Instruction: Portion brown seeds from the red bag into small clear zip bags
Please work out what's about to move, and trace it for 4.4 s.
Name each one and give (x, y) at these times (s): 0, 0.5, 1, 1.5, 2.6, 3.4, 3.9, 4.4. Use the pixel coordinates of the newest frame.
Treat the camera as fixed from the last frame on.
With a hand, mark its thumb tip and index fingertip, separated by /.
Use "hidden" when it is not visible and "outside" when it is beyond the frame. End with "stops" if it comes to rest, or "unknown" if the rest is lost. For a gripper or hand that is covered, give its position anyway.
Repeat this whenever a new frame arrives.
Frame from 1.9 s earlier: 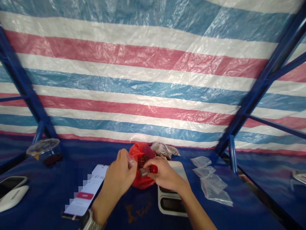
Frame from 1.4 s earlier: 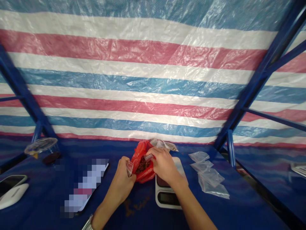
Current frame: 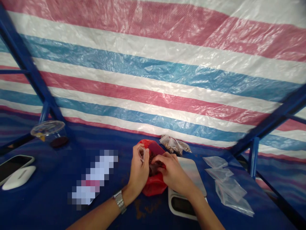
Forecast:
small clear zip bag with seeds: (142, 154) (135, 155) (133, 149) (148, 158) (149, 156) (138, 156) (140, 155) (135, 146)
small clear scoop cup: (154, 167) (150, 168) (155, 161) (155, 153) (158, 153) (162, 159) (155, 163) (155, 161)
left hand: (146, 149)/(145, 147) (137, 149)/(135, 146) (141, 145)/(137, 141) (156, 157)/(156, 154) (159, 156)/(155, 155) (139, 156)/(136, 159) (146, 156)/(144, 160) (144, 142)/(140, 144)
right hand: (163, 170)/(152, 168) (157, 173)/(148, 169) (160, 163)/(155, 154) (159, 156)/(154, 150) (163, 157)/(160, 151) (168, 161)/(159, 159) (160, 166)/(152, 164) (161, 163)/(154, 159)

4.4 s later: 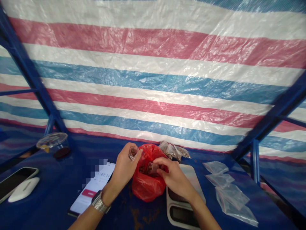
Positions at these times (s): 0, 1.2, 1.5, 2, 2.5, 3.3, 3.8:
small clear zip bag with seeds: (133, 153) (147, 165) (148, 167) (134, 155) (147, 162) (168, 159) (185, 178)
small clear scoop cup: (153, 168) (149, 159) (149, 161) (151, 171) (151, 170) stops
left hand: (141, 149)/(138, 151) (151, 164)/(154, 161) (153, 166)/(156, 163) (142, 152)/(137, 150) (150, 171)/(149, 155) (152, 159)/(149, 147) (161, 184)/(163, 184)
right hand: (158, 169)/(152, 166) (158, 161)/(153, 153) (159, 161)/(152, 155) (158, 168)/(153, 167) (147, 172)/(148, 173) (174, 152)/(172, 156) (187, 156)/(184, 155)

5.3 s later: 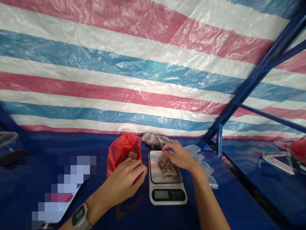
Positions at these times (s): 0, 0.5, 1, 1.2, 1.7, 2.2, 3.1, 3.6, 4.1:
small clear zip bag with seeds: (167, 165) (149, 150) (143, 169) (141, 169) (139, 159) (136, 146) (134, 155) (136, 155) (137, 150)
left hand: (145, 172)/(146, 176) (140, 158)/(142, 155) (143, 161)/(147, 159) (142, 160)/(141, 162) (139, 156)/(133, 160) (122, 142)/(125, 144) (131, 158)/(138, 149) (131, 159)/(140, 147) (132, 155)/(129, 134)
right hand: (166, 151)/(162, 153) (157, 144)/(158, 149) (147, 149)/(145, 154) (146, 150)/(142, 153) (148, 149)/(145, 154) (139, 152)/(138, 142) (141, 157)/(133, 149) (141, 157)/(131, 150) (141, 153)/(138, 143)

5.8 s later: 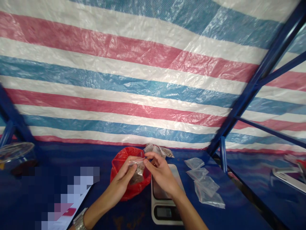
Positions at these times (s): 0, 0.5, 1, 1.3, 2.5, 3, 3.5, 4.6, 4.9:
small clear zip bag with seeds: (137, 170) (139, 166) (141, 168) (140, 168) (157, 167) (169, 181) (169, 181) (154, 155) (142, 160)
left hand: (136, 162)/(142, 160) (137, 159)/(139, 160) (141, 162)/(142, 164) (139, 162)/(141, 163) (132, 156)/(139, 155) (128, 155)/(135, 159) (133, 163)/(138, 164) (142, 171)/(145, 175) (141, 165)/(139, 172)
right hand: (145, 160)/(143, 158) (146, 158)/(145, 162) (144, 160)/(145, 166) (143, 161)/(143, 167) (159, 157)/(160, 162) (175, 150)/(172, 148) (180, 148)/(177, 147) (156, 158)/(159, 151) (139, 169)/(144, 161)

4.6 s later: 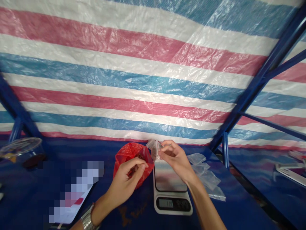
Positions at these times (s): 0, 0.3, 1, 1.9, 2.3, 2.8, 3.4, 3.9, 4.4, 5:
small clear zip bag with seeds: (155, 150) (144, 155) (136, 157) (142, 159) (142, 160) (140, 152) (141, 163) (141, 164) (141, 166) (144, 169)
left hand: (144, 165)/(147, 170) (143, 161)/(141, 167) (133, 155)/(129, 164) (136, 164)/(141, 153) (134, 163)/(142, 151) (139, 157)/(139, 145) (138, 158)/(144, 153) (136, 156)/(138, 151) (139, 157)/(144, 157) (142, 159)/(140, 164)
right hand: (158, 153)/(161, 147) (141, 164)/(145, 156) (153, 151)/(154, 151) (144, 163)/(142, 153) (145, 163)/(144, 154) (140, 161)/(139, 157) (146, 155)/(147, 158) (146, 155)/(147, 159) (145, 154)/(144, 159) (141, 159)/(140, 162)

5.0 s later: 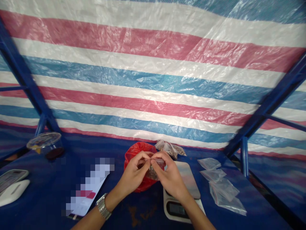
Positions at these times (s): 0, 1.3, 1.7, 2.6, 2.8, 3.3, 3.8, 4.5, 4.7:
small clear zip bag with seeds: (154, 169) (179, 174) (179, 174) (155, 157) (154, 160) (153, 162) (136, 154) (133, 153) (132, 151)
small clear scoop cup: hidden (149, 161) (149, 161) hidden hidden hidden (148, 162) (141, 171) (140, 167)
left hand: (153, 158)/(151, 164) (144, 156)/(150, 155) (145, 157)/(151, 156) (153, 159)/(152, 164) (154, 160)/(152, 166) (148, 164)/(145, 168) (132, 145)/(133, 152) (127, 147)/(131, 150) (129, 144)/(131, 150)
right hand: (152, 159)/(151, 161) (189, 148)/(185, 147) (181, 156)/(179, 158) (150, 165)/(151, 169) (149, 166)/(151, 170) (156, 157)/(159, 165) (147, 163)/(145, 161) (146, 173)/(136, 173) (145, 170)/(142, 163)

